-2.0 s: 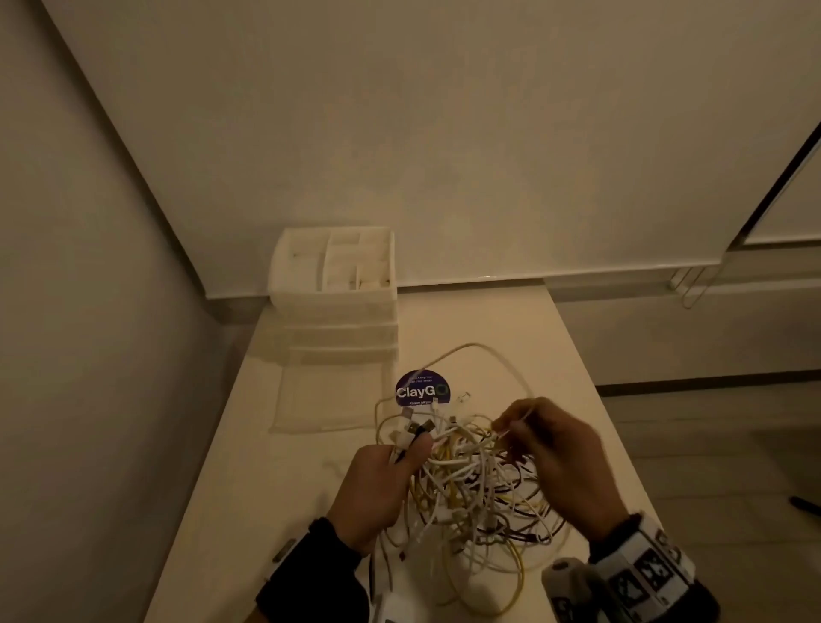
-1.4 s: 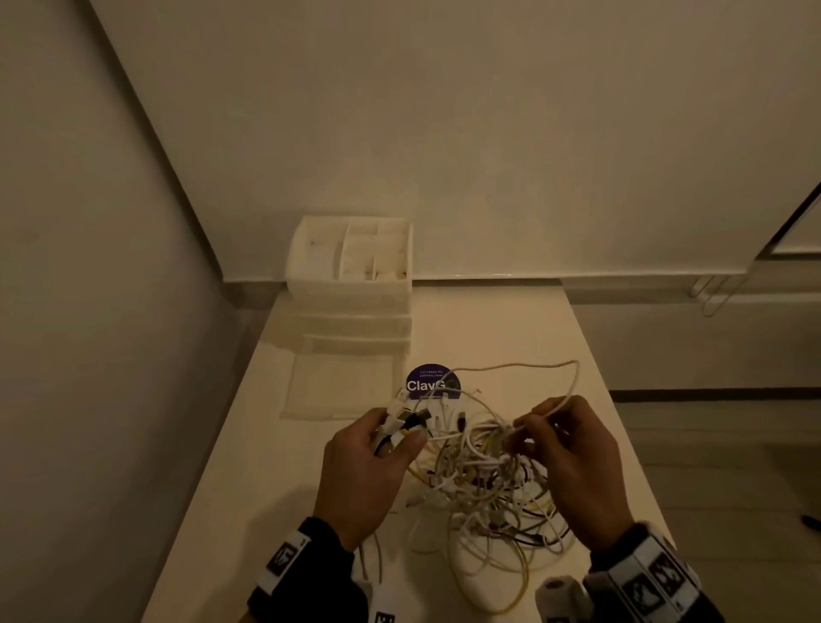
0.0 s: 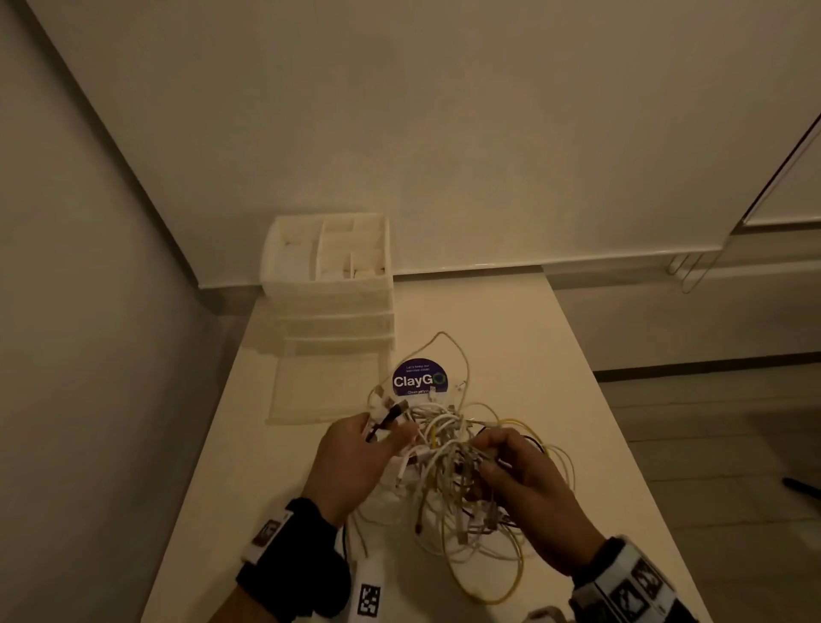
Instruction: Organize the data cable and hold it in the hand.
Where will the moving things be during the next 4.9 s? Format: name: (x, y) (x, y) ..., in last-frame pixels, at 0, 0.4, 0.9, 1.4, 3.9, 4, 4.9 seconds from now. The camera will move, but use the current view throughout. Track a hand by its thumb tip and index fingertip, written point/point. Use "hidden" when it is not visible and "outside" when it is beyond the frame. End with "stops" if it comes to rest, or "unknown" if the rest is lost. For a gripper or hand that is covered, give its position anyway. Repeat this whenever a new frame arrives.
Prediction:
bunch of USB cables: (381, 424) (410, 448) (337, 432) (294, 432) (264, 603) (333, 580) (117, 609)
tangled pile of cables: (459, 478) (469, 484) (464, 465) (475, 459) (471, 511) (477, 511) (473, 520)
yellow cable with black plugs: hidden hidden (379, 483) (369, 444) (426, 619) stops
yellow cable with yellow plugs: (494, 552) (488, 551) (488, 553) (484, 550) (462, 452) stops
black cable: (507, 495) (515, 468) (520, 483) (516, 487) (539, 435) stops
left hand: (415, 418)/(397, 443) (449, 457)/(452, 466) (353, 444)/(362, 455) (325, 434)/(322, 448) (317, 617)/outside (364, 584)/(339, 621) (131, 519)/outside
right hand: (482, 466)/(472, 457) (474, 481)/(471, 468) (557, 412)/(558, 410) (607, 417)/(607, 412) (485, 522)/(466, 505) (463, 551)/(446, 544) outside/(284, 522)

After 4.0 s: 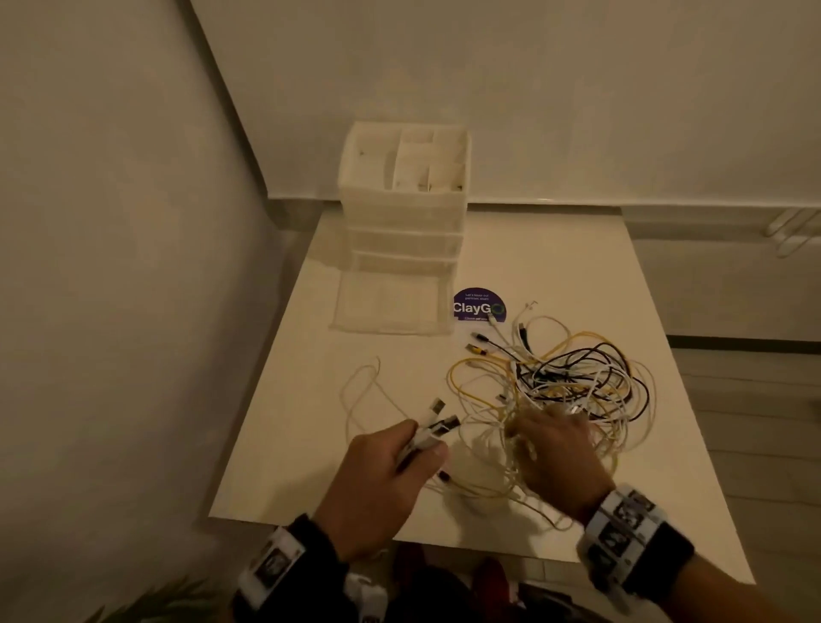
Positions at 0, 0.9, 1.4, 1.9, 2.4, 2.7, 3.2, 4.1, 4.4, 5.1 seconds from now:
bunch of USB cables: (421, 439) (264, 410) (150, 410) (275, 384) (370, 428) (473, 350) (431, 243) (517, 291) (539, 308) (307, 244)
tangled pile of cables: (552, 411) (547, 418) (547, 418) (547, 418) (547, 418) (547, 418) (582, 397) (584, 398) (591, 397) (554, 380)
yellow cable with black plugs: (488, 493) (488, 493) (488, 493) (488, 493) (464, 445) (522, 345) (497, 301) (594, 361) (561, 392) (432, 282)
yellow cable with yellow plugs: (532, 366) (532, 366) (532, 366) (532, 366) (532, 366) (532, 366) (532, 366) hidden hidden (587, 441)
left hand: (451, 446)/(424, 472) (271, 343)/(265, 419) unknown
right hand: (521, 452)/(505, 444) (373, 486)/(371, 392) (379, 605)/(382, 603) (473, 587)/(460, 558) (463, 449)/(465, 450) (508, 345)/(518, 358) (507, 374)/(505, 365) (530, 332)/(532, 355) (547, 324)/(541, 339) (531, 340)/(533, 346)

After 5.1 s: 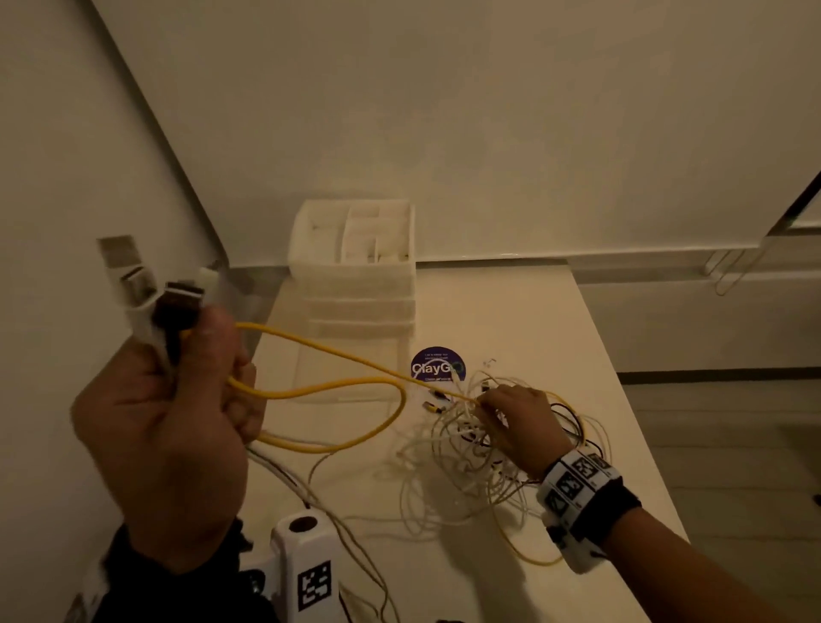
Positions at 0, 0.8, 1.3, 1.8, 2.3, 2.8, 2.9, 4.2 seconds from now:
bunch of USB cables: (192, 372) (494, 328) (464, 308) (325, 226) (416, 437) (131, 429) (119, 444) (179, 529)
tangled pile of cables: (500, 450) (498, 441) (506, 446) (488, 477) stops
yellow cable with black plugs: (346, 379) (430, 239) (440, 338) (408, 255) (451, 335) (257, 547) (224, 570) outside
yellow cable with yellow plugs: (539, 514) (537, 526) (553, 527) (546, 526) (540, 526) (533, 525) stops
black cable: (543, 434) (517, 441) (518, 450) (492, 440) (505, 444) (521, 450) stops
left hand: (241, 323)/(257, 375) (496, 326)/(515, 291) (485, 300)/(483, 302) (357, 193)/(365, 218) (432, 447)/(453, 443) (127, 333)/(98, 374) (98, 335)/(86, 375) (220, 573)/(199, 611)
right hand: (476, 409)/(479, 415) (496, 355)/(502, 357) (496, 369)/(498, 372) (518, 416)/(513, 400) (488, 360)/(463, 370) (536, 554)/(529, 585) unknown

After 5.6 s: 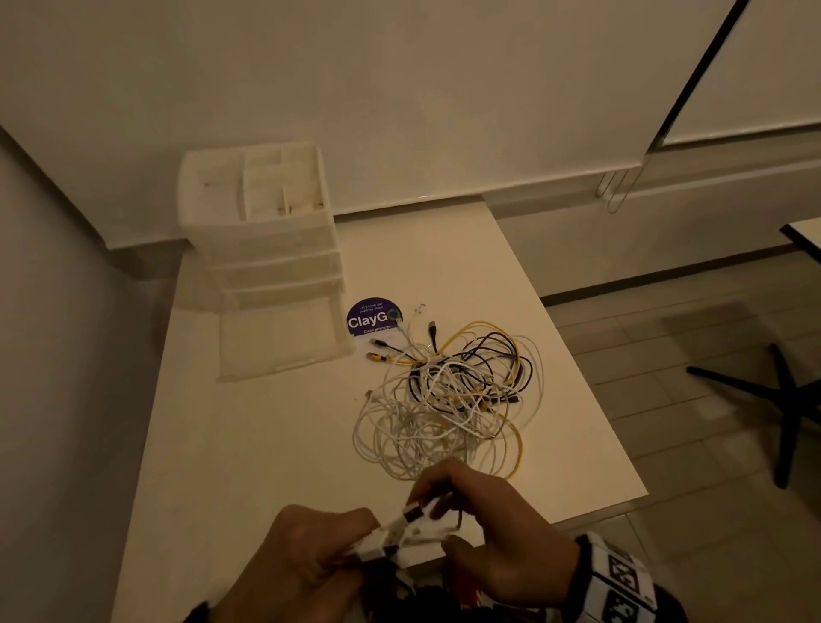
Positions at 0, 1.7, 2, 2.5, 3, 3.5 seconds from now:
bunch of USB cables: (378, 546) (343, 294) (302, 253) (120, 279) (106, 383) (93, 487)
yellow cable with black plugs: hidden hidden (357, 478) (320, 440) (250, 502) (168, 574)
white cable: (430, 533) (396, 274) (387, 273) (327, 228) hidden hidden
left hand: (373, 563)/(364, 564) (392, 302)/(380, 284) (327, 231)/(331, 240) (132, 180)/(141, 213) unknown
right hand: (449, 532)/(419, 501) (399, 272)/(393, 286) (417, 309)/(411, 310) (473, 273)/(470, 278) (518, 489)/(518, 494) (462, 470)/(448, 480)

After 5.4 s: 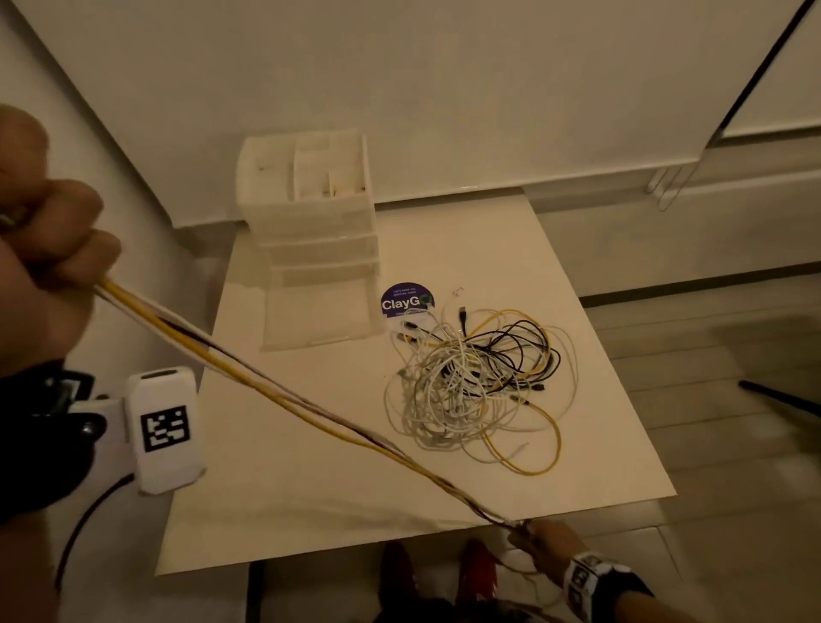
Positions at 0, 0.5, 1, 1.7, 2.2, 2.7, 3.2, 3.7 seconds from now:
bunch of USB cables: (244, 372) (236, 386) (308, 383) (397, 331) (421, 278) (277, 228) (415, 252) (270, 220)
yellow cable with black plugs: (257, 385) (248, 390) (378, 459) (402, 406) (363, 356) (321, 301) hidden hidden
yellow cable with yellow plugs: (526, 411) (526, 411) (526, 411) (551, 371) (417, 239) (364, 285) (412, 229) (361, 191)
right hand: (512, 536)/(523, 554) (509, 560)/(544, 572) (566, 472)/(562, 479) (559, 366)/(562, 378) (432, 275)/(433, 283) (440, 346)/(439, 374) (457, 248)/(473, 289) (460, 285)/(454, 317)

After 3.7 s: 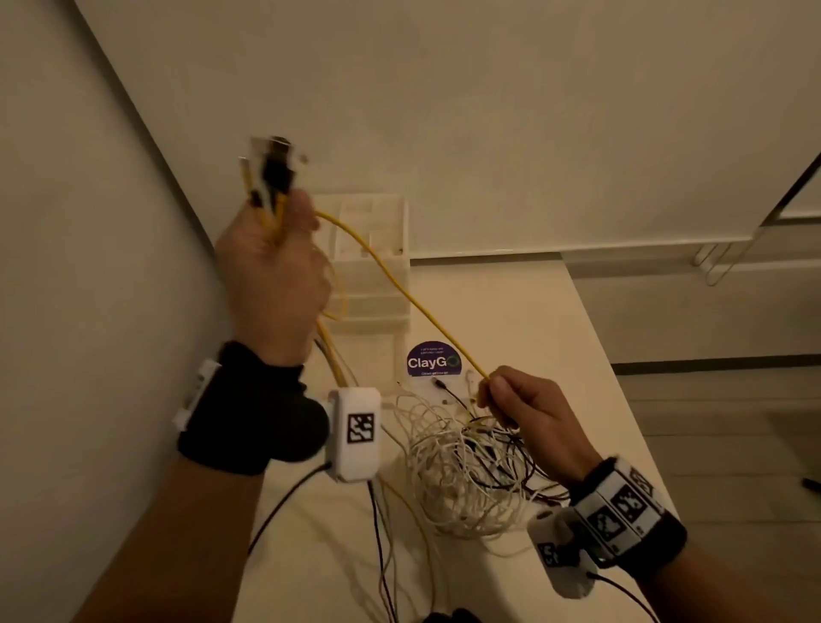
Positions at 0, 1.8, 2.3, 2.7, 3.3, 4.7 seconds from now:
bunch of USB cables: (308, 308) (251, 490) (331, 504) (336, 454) (380, 368) (363, 321)
yellow cable with yellow plugs: (400, 289) (321, 564) (413, 601) (398, 552) (400, 459) (364, 553)
black cable: (507, 460) (507, 460) (547, 467) (525, 455) (528, 368) (495, 419)
left hand: (304, 195)/(317, 228) (241, 331)/(256, 391) (321, 361)/(336, 417) (322, 331)/(341, 373) (412, 292)/(399, 317) (428, 308)/(414, 295)
right hand: (493, 377)/(484, 408) outside (558, 506)/(549, 497) (563, 443)/(569, 446) (559, 229)/(540, 214) (493, 364)/(504, 390)

